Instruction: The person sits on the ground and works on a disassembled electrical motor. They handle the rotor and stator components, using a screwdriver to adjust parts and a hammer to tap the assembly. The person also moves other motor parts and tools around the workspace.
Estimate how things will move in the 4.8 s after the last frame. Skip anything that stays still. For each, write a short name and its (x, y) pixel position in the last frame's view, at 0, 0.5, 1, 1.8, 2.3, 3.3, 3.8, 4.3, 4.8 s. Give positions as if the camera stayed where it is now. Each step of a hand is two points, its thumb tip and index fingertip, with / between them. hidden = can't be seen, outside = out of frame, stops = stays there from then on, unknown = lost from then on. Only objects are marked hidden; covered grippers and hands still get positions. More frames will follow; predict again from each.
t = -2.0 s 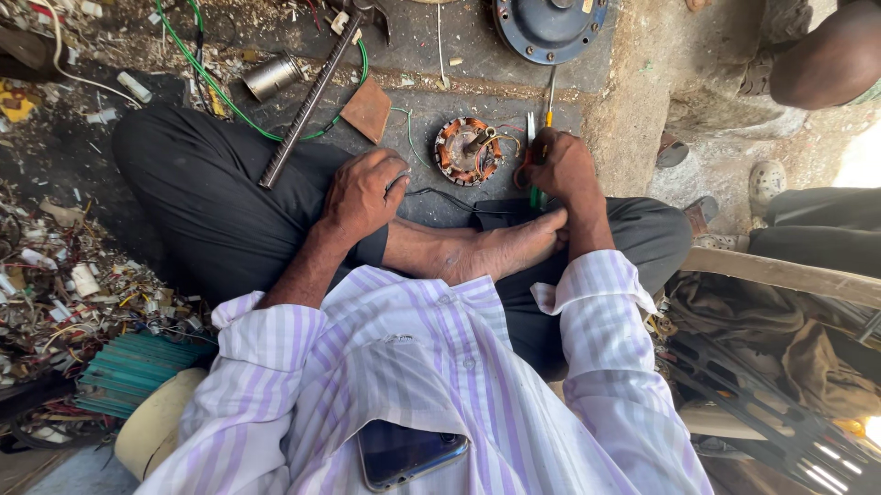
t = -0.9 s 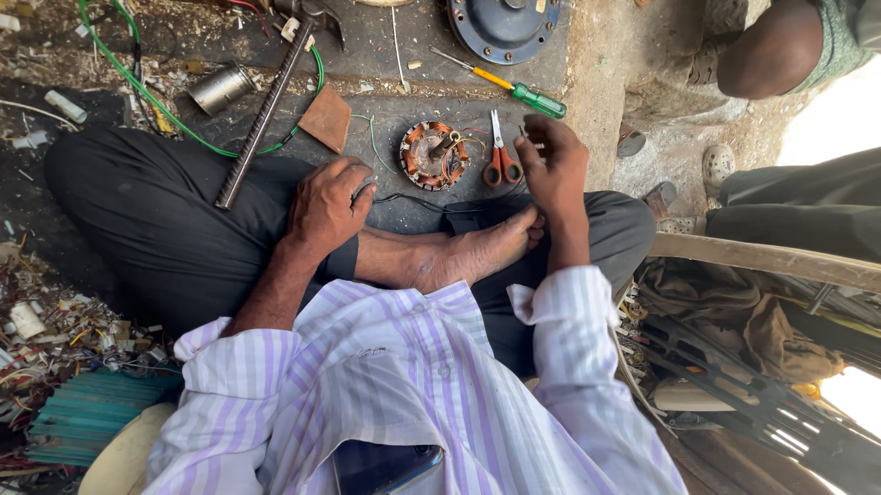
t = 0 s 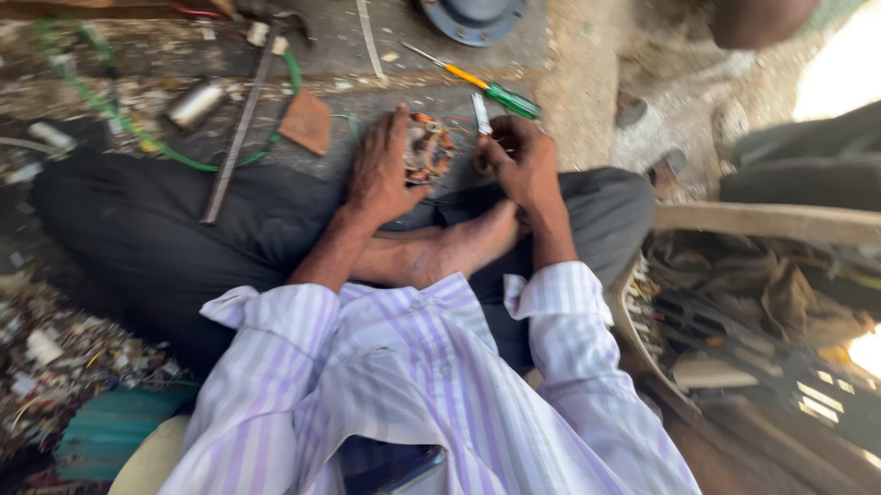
copper-wound motor stator with shaft: (424, 148) (419, 147) (419, 178) (378, 159) (393, 156) (401, 157) (347, 131) (380, 151) (387, 161)
red and yellow lead wires: hidden hidden (449, 169) (404, 136) (452, 117) (463, 141) hidden hidden hidden
left hand: (432, 195)/(398, 102) (431, 189)/(397, 106) (365, 141)/(396, 123) (336, 137)/(384, 132) (353, 134)/(395, 129) (386, 150)/(417, 138) (321, 115)/(350, 106) (342, 135)/(381, 113) (358, 138)/(390, 125)
right hand: (483, 142)/(490, 130) (425, 134)/(431, 113) (461, 122)/(447, 125) (399, 166)/(402, 149) (439, 132)/(429, 138) (478, 115)/(466, 119) (692, 164)/(656, 170) (613, 120)/(592, 118) (25, 78)/outside

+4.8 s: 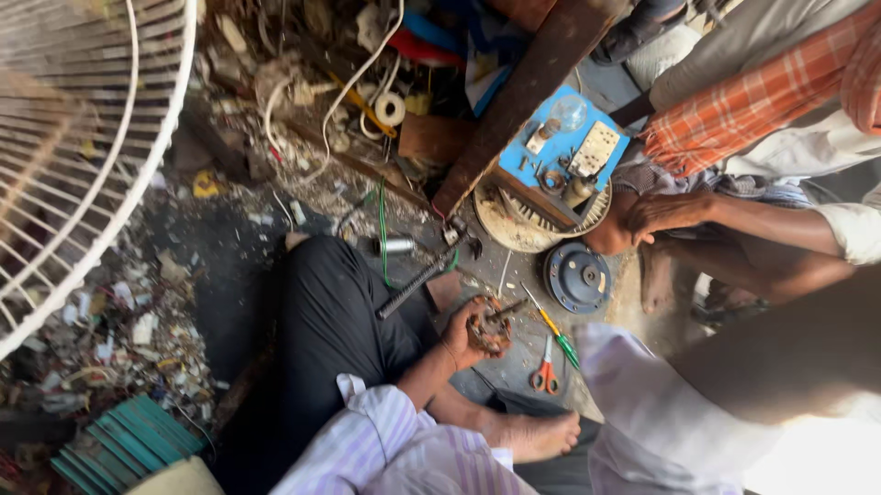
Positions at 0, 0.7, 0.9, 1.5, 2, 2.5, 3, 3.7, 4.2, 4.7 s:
copper-wound motor stator with shaft: (489, 330) (488, 324) (485, 328) (498, 323) (511, 365) (563, 412) (541, 426) (532, 411) (506, 366) (491, 359)
red and yellow lead wires: hidden (449, 190) (454, 178) (453, 199) (452, 218) stops
left hand: (478, 304)/(499, 309) (479, 293)/(482, 306) (487, 297)/(483, 305) (481, 283)/(517, 304) (501, 304)/(553, 348) (532, 315)/(532, 309) (588, 396)/(601, 366) (588, 429)/(599, 349) (549, 396)/(545, 320) (519, 380)/(527, 317)
right hand: (512, 225)/(519, 208) (441, 196)/(447, 166) (456, 172)/(459, 148) (552, 324)/(559, 310) (493, 393)/(565, 348) (651, 428)/(586, 369) (640, 461)/(589, 389) (632, 435)/(566, 375) (585, 404)/(574, 381) (556, 388)/(551, 378)

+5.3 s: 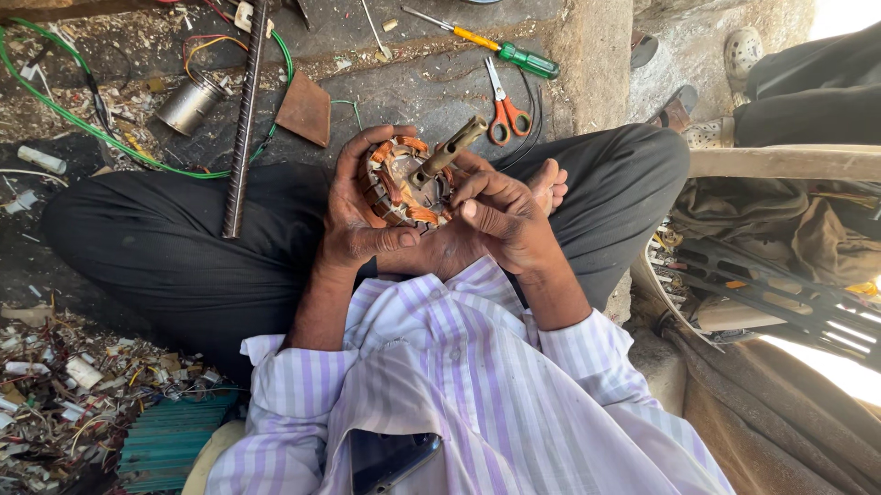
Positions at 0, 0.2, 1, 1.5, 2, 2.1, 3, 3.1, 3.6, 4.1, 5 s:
copper-wound motor stator with shaft: (407, 182) (407, 184) (419, 169) (427, 119) stops
green and yellow screwdriver: (497, 48) (497, 48) (497, 48) (497, 48) (497, 48) (497, 48) (497, 48) (497, 48) (466, 38) (503, 24) hidden
orange-handled scissors: (502, 106) (502, 106) (502, 106) (502, 106) (502, 106) (502, 106) (502, 106) (493, 82) hidden hidden hidden
brown square sandpaper piece: (304, 109) (304, 109) (304, 109) (304, 109) (303, 73) (314, 68) outside stops
left hand: (411, 244)/(386, 129) (396, 232)/(382, 127) (396, 192)/(393, 128) (360, 142)/(335, 113) (336, 129)/(296, 63) (338, 129)/(305, 63) (364, 128)/(346, 90) (376, 133)/(363, 98) (377, 139)/(364, 113) (391, 135)/(363, 88) unknown
right hand: (468, 207)/(463, 203) (484, 197)/(477, 179) (458, 122)/(452, 110) (417, 121)/(428, 105) (501, 101)/(501, 91) (502, 97)/(500, 90) (526, 64)/(537, 60) (492, 94)/(510, 86) (486, 74)/(485, 44) (490, 66)/(503, 52) (477, 129)/(472, 111)

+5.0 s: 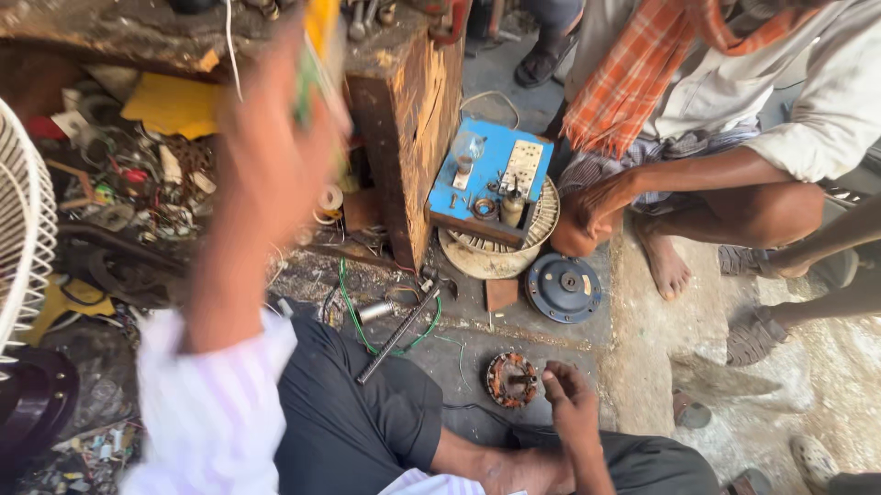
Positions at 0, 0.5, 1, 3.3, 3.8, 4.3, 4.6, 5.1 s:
copper-wound motor stator with shaft: (512, 380) (512, 380) (512, 380) hidden hidden hidden (466, 369) (468, 365)
green and yellow screwdriver: (314, 48) outside hidden hidden hidden hidden hidden hidden
left hand: (313, 119)/(298, 46) outside (476, 273)/(478, 240) outside outside unknown

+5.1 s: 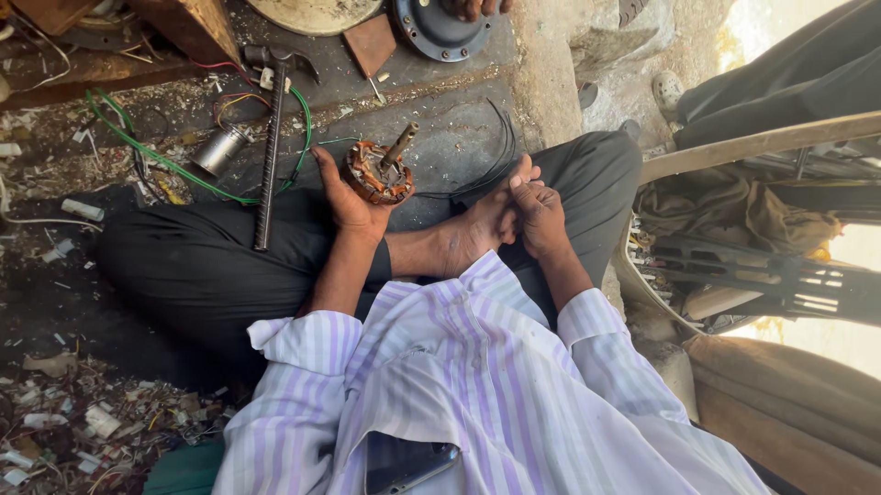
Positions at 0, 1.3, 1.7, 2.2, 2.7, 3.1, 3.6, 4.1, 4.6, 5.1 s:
copper-wound motor stator with shaft: (379, 170) (383, 170) (382, 171) (382, 167) (378, 170) (388, 172) (389, 171) (386, 164) (399, 148) hidden
left hand: (311, 156)/(373, 141) (324, 151)/(378, 142) (327, 150)/(376, 145) (325, 145)/(373, 140) (321, 151)/(371, 144) (332, 151)/(382, 144) (330, 148)/(381, 144) (329, 140)/(375, 133) (353, 116)/(378, 112) (540, 140)/(542, 155)
right hand: (518, 178)/(503, 202) (517, 180)/(501, 201) (517, 181)/(501, 202) (464, 139)/(460, 125) (462, 133)/(464, 136) (463, 136)/(467, 131) (458, 132)/(475, 127) (457, 133)/(465, 131) (461, 124)/(459, 124) (442, 146)/(435, 147)

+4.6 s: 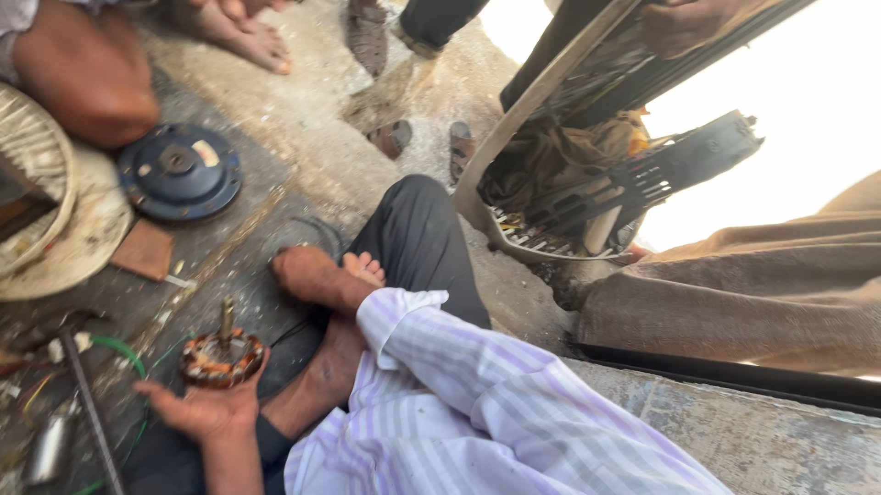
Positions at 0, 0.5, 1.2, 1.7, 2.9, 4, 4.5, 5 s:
left hand: (139, 389)/(193, 340) (351, 244)/(362, 252) (341, 258)/(354, 257) (348, 268)/(352, 262) (345, 259)/(355, 269) (336, 271)/(344, 273) (338, 263)/(347, 267) (335, 248)/(355, 259)
right hand: (286, 277)/(287, 276) (287, 303)/(284, 306) (282, 303)/(284, 304) (279, 301)/(281, 303) (271, 306)/(270, 310) (259, 306)/(262, 309) (263, 304)/(263, 308) (269, 305)/(267, 309)

